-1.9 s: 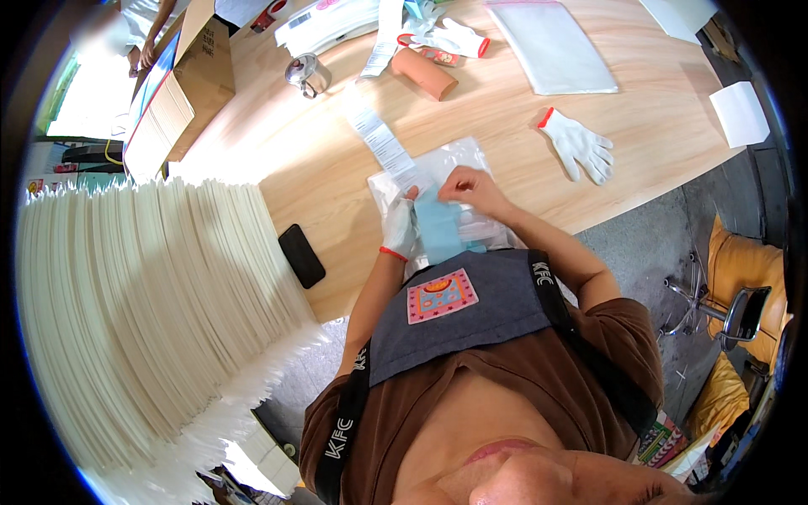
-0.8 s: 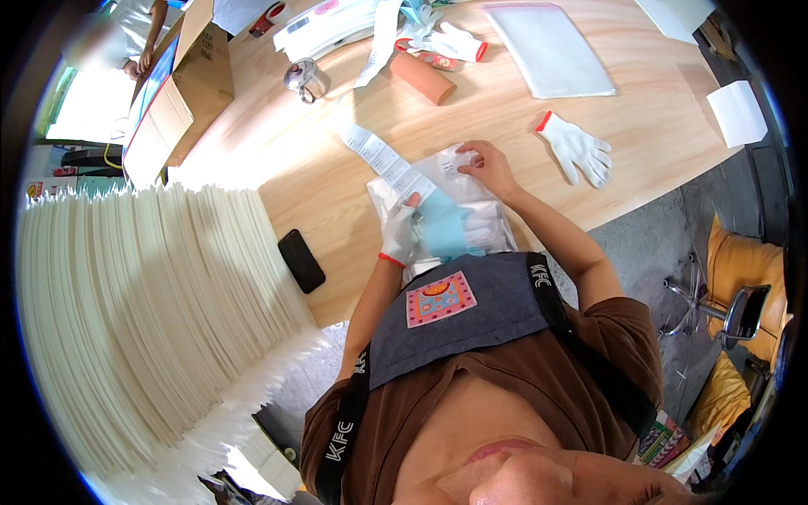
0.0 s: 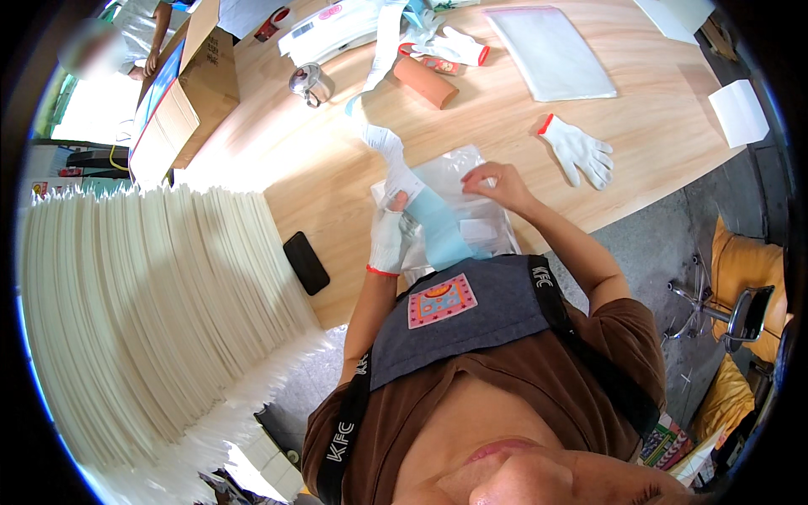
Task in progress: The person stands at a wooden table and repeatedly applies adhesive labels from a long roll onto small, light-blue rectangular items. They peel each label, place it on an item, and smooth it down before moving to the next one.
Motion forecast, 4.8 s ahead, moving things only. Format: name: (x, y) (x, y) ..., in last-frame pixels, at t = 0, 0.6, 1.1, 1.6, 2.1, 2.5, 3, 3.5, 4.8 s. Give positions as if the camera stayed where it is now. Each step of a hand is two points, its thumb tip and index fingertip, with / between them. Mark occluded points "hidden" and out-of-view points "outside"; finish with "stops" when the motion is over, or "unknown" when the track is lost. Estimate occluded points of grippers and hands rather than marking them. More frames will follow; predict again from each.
small white printed label: hidden (425, 201) (443, 171) (452, 170) (451, 170) (452, 170) hidden hidden hidden
small white printed label: hidden hidden hidden hidden hidden hidden hidden (422, 204) (452, 171)
left hand: (402, 195)/(407, 187) (420, 202)/(425, 194) (418, 199)/(423, 193) (418, 197)/(424, 192) (418, 197)/(423, 191) (417, 199)/(423, 193) (409, 194)/(411, 184) (415, 198)/(422, 191) (415, 197)/(424, 191)
right hand: (471, 189)/(470, 188) (437, 203)/(433, 191) (457, 168)/(456, 169) (462, 161)/(465, 159) (460, 170)/(459, 154) (464, 158)/(466, 156) (469, 228)/(473, 229) (436, 204)/(432, 195) (464, 165)/(466, 155)

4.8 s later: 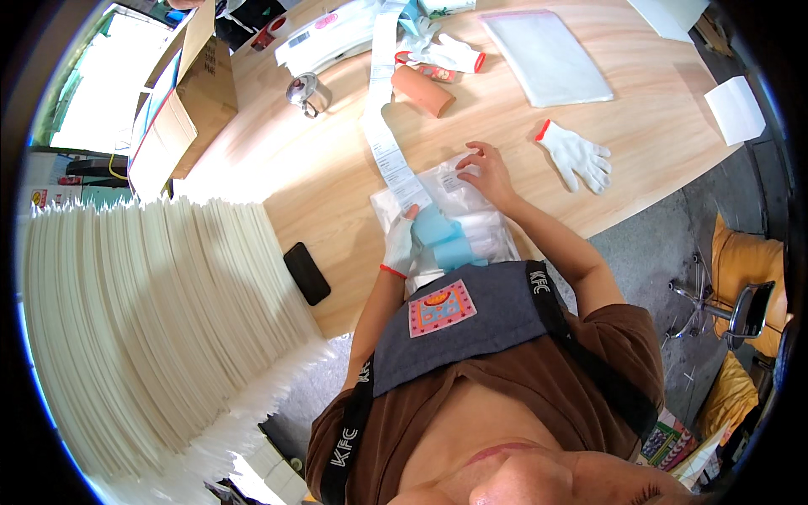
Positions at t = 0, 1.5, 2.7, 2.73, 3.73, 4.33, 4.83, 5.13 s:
small white printed label: hidden (424, 212) (450, 179) (450, 179) hidden hidden hidden hidden
small white printed label: hidden hidden hidden hidden hidden (423, 215) (445, 182) (451, 180)
right hand: (463, 173)/(464, 163) (438, 212)/(432, 201) (461, 173)/(462, 167) (462, 173)/(462, 166) (473, 234)/(474, 231) (439, 215)/(435, 205) (459, 177)/(459, 178) (460, 172)/(461, 169)

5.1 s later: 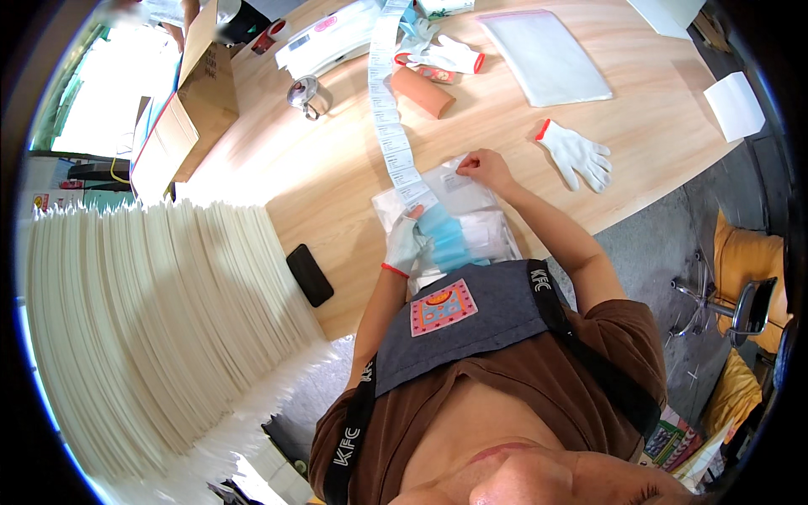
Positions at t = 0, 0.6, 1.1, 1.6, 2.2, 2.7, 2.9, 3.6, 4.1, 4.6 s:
small white printed label: hidden hidden hidden (431, 204) (429, 215) (452, 181) (451, 180) (453, 179) hidden hidden
right hand: (461, 173)/(462, 169) (461, 180)/(463, 156) (466, 175)/(466, 177) (457, 205)/(453, 200) (445, 207)/(445, 206) (461, 171)/(464, 168) (462, 171)/(465, 169) (462, 171)/(463, 161) (463, 203)/(464, 200) (457, 208)/(453, 199)

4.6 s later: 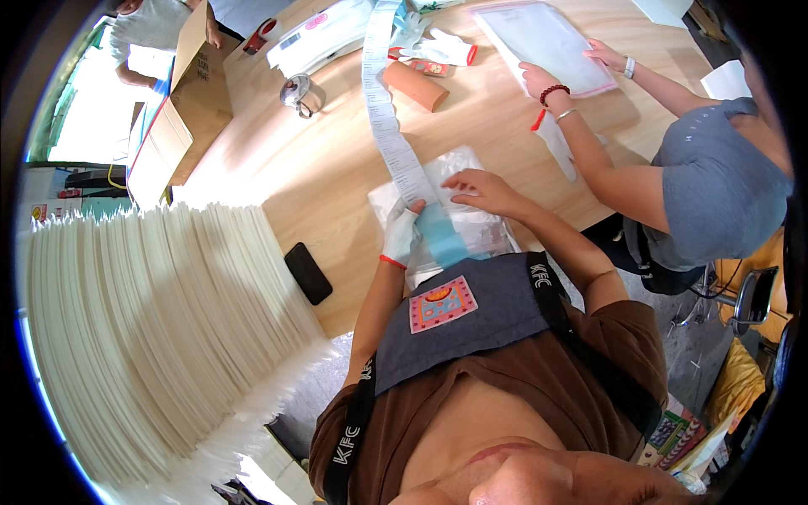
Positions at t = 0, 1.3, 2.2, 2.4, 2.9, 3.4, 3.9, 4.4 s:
small white printed label: (423, 198) (449, 174) (448, 175) (448, 175) hidden hidden hidden hidden
small white printed label: hidden hidden hidden hidden (428, 200) (424, 210) (450, 171) (449, 171)
left hand: (422, 201)/(423, 190) (412, 197)/(422, 193) (412, 198)/(424, 194) (400, 200)/(414, 195) (429, 206)/(431, 195) (414, 202)/(421, 196) stops
right hand: (454, 201)/(449, 192) (459, 166)/(463, 162) (462, 156)/(465, 158) (465, 169)/(464, 170) (451, 197)/(448, 186) (440, 210)/(440, 205) (460, 161)/(462, 160) (460, 168)/(459, 154)

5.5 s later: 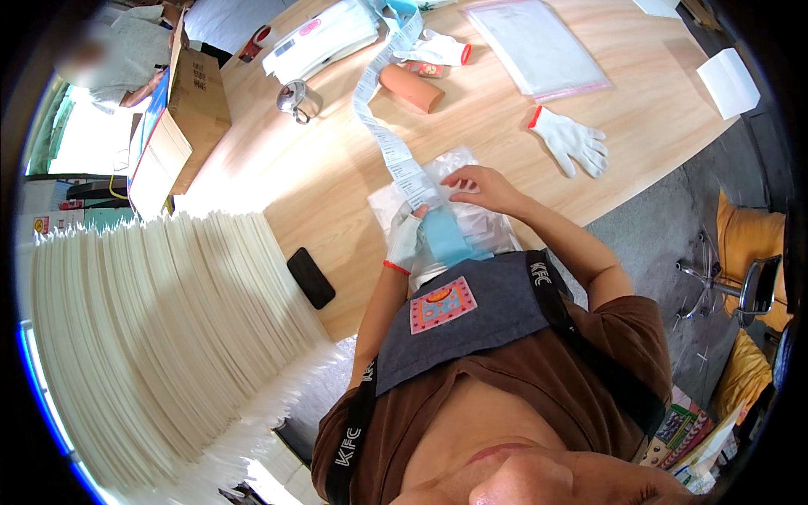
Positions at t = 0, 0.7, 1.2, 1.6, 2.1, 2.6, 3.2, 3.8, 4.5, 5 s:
long strip of white labels on blue backing: (395, 151) (393, 152) (389, 153) (389, 153) (387, 152) (378, 154) (396, 151) (391, 150) stops
small white printed label: (427, 199) (425, 207) (446, 171) (448, 172) (447, 172) hidden hidden hidden hidden hidden
small white printed label: hidden hidden hidden hidden hidden hidden (419, 212) (448, 172) stops
left hand: (425, 206)/(426, 194) (415, 203)/(422, 196) (417, 201)/(422, 192) (417, 201)/(422, 193) (417, 201)/(423, 194) (395, 194)/(402, 184) (412, 202)/(418, 199) stops
right hand: (454, 202)/(448, 188) (439, 206)/(439, 202) (457, 162)/(461, 157) (459, 165)/(460, 156) (457, 163)/(459, 154) (474, 228)/(473, 228) (435, 209)/(432, 202) (459, 163)/(461, 163) (457, 166)/(458, 156) (458, 161)/(462, 161)

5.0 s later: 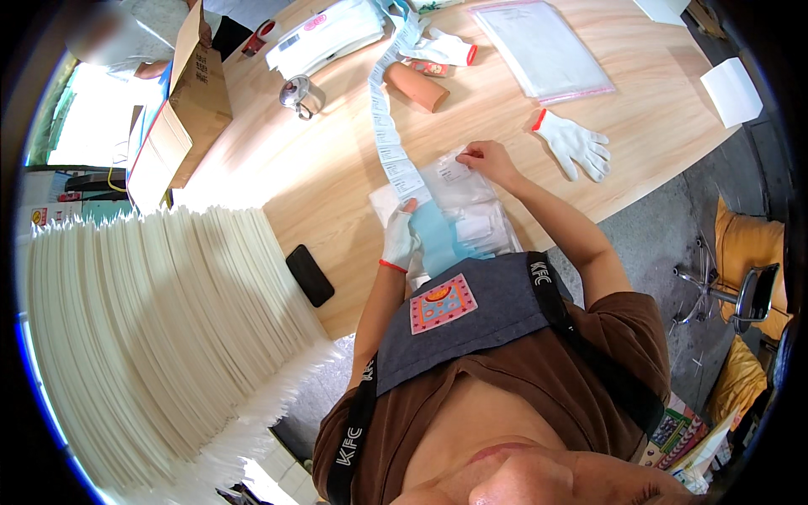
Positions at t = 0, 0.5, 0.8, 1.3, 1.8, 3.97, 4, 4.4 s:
small white printed label: hidden hidden (419, 198) (433, 200) (450, 173) hidden hidden hidden
right hand: (460, 161)/(464, 161) (466, 222)/(461, 218) (435, 203)/(431, 193) (448, 191)/(448, 191) (460, 163)/(463, 160) (457, 171)/(458, 172) (459, 169)/(460, 169) (460, 163)/(462, 160)

